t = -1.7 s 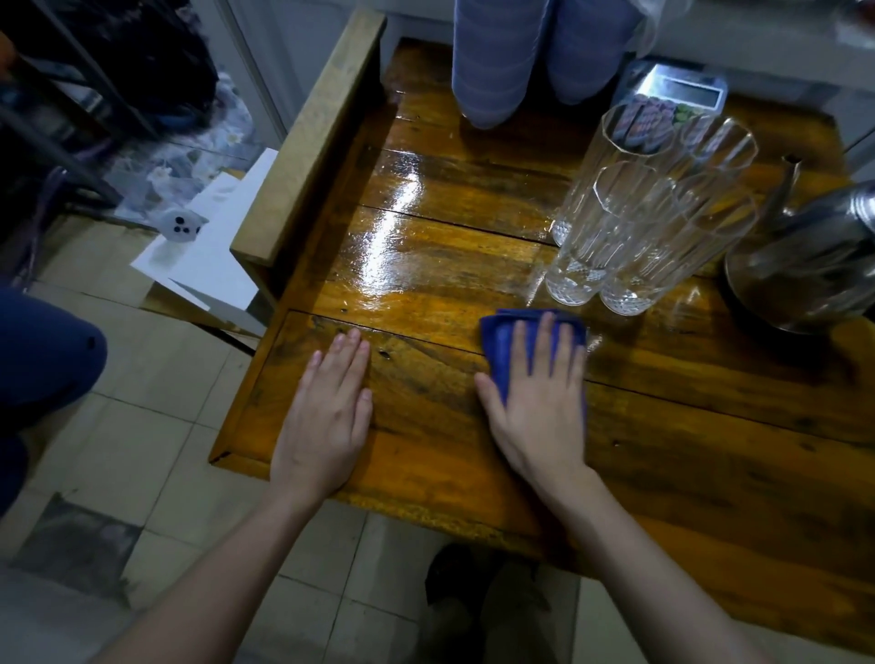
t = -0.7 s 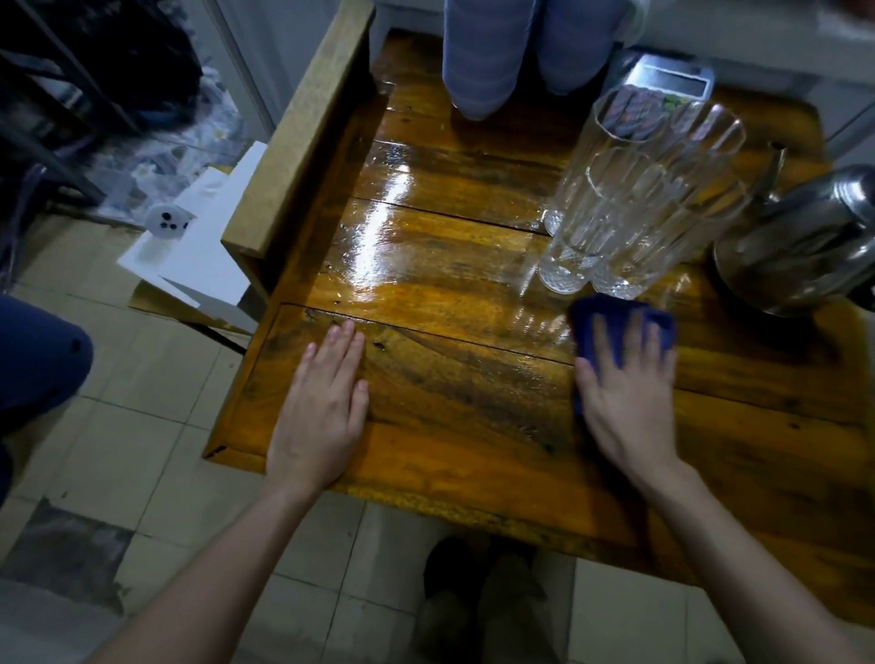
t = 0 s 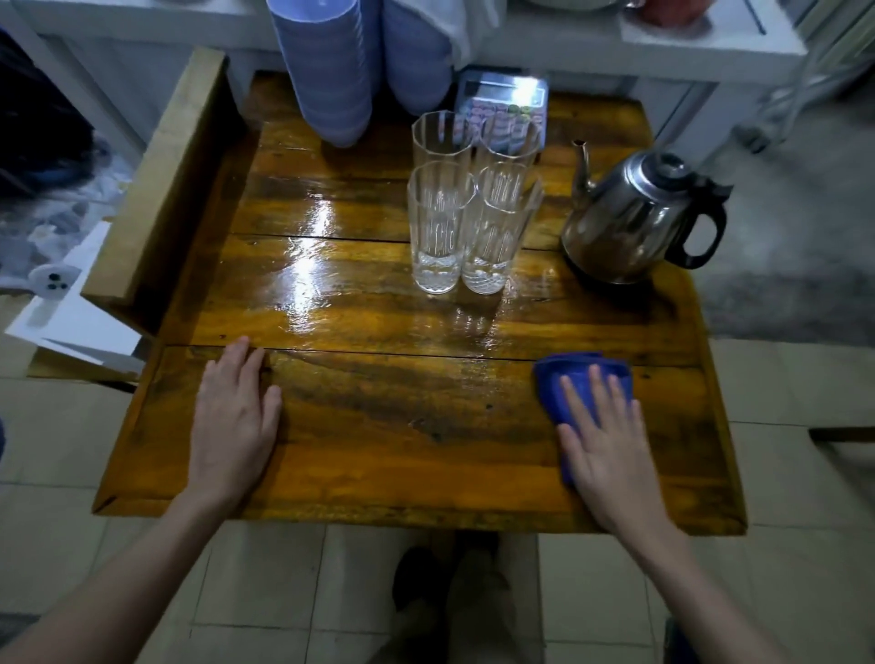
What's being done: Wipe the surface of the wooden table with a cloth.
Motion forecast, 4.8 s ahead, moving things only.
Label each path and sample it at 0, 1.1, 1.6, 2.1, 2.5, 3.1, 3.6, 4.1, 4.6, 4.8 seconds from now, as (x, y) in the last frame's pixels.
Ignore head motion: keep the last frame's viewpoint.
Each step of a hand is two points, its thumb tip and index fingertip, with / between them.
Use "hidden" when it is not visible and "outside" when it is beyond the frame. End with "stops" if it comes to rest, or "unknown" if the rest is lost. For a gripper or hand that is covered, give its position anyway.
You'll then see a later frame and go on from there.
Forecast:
folded blue cloth: (585, 401) (579, 379) (355, 380) (446, 382) (290, 299) (314, 310) (221, 326) (466, 368) (373, 377) (400, 413)
left hand: (274, 383)/(257, 351) (276, 382)/(259, 346) (233, 392)/(223, 358) (209, 394)/(178, 356) (211, 395)/(177, 356) (193, 394)/(170, 360) (192, 396)/(172, 360) (198, 389)/(172, 359) (287, 389)/(251, 351) (289, 389)/(254, 351)
right hand: (567, 427)/(573, 379) (557, 400)/(566, 356) (334, 411)/(330, 364) (427, 421)/(431, 372) (260, 332)/(265, 289) (307, 342)/(300, 301) (193, 359)/(190, 317) (455, 405)/(457, 358) (337, 406)/(343, 355) (380, 454)/(378, 400)

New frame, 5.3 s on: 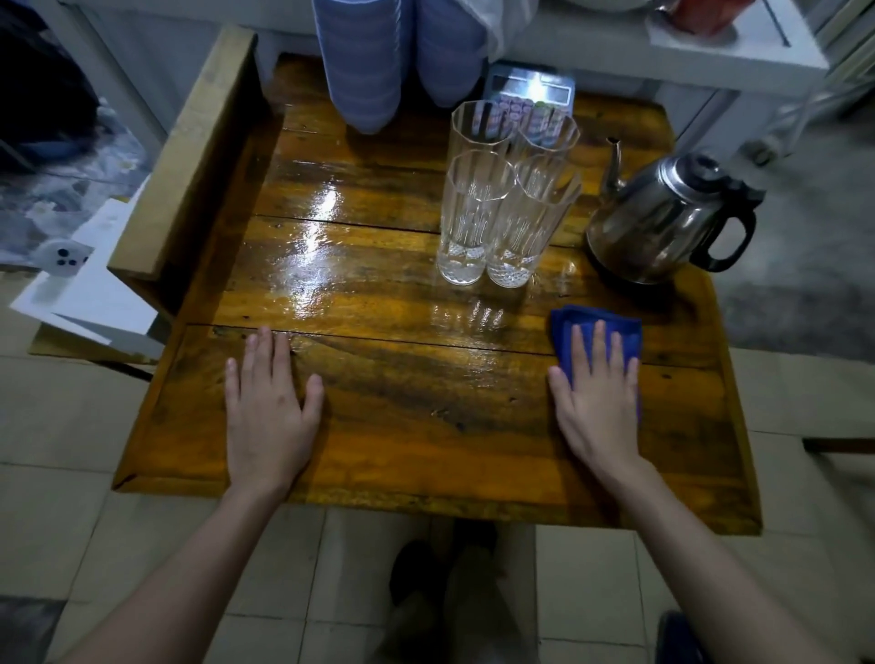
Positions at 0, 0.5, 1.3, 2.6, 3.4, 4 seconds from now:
folded blue cloth: (596, 353) (462, 406) (474, 363) (482, 388) (500, 383) (375, 373)
left hand: (314, 372)/(278, 332) (377, 385)/(363, 334) (385, 387)/(376, 338) (283, 355)/(265, 317) (284, 355)/(267, 317) (269, 356)/(258, 321)
right hand: (547, 367)/(569, 327) (436, 447)/(448, 392) (436, 388)/(453, 341) (481, 427)/(470, 378) (499, 413)/(493, 367) (359, 425)/(346, 378)

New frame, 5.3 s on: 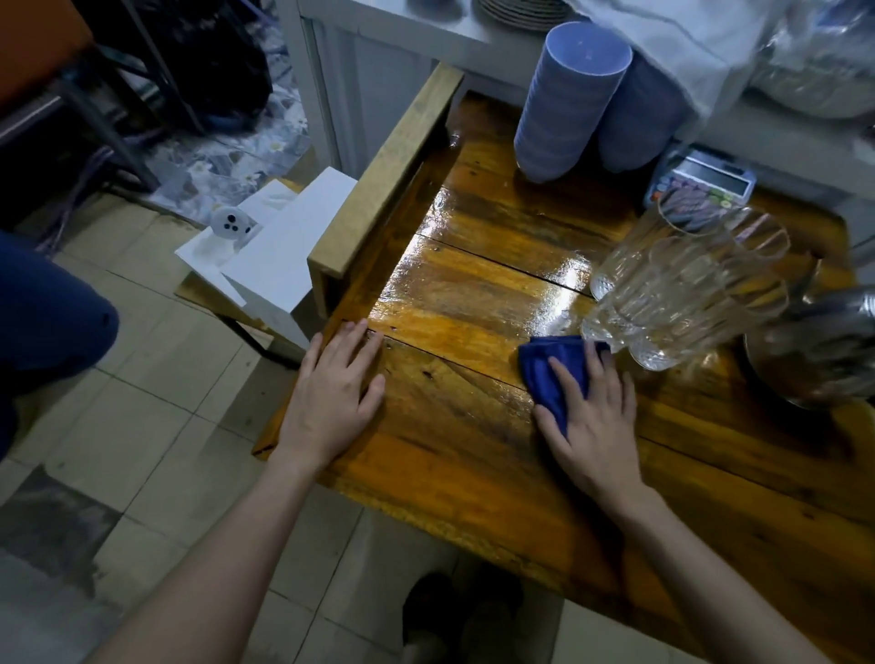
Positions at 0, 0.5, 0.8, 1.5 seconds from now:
folded blue cloth: (565, 378) (509, 409) (644, 489) (842, 564)
left hand: (382, 371)/(377, 330) (443, 401)/(450, 368) (542, 449)/(546, 412) (613, 483)/(612, 438)
right hand: (543, 404)/(560, 363) (485, 447)/(499, 395) (610, 516)/(633, 464) (799, 563)/(835, 526)

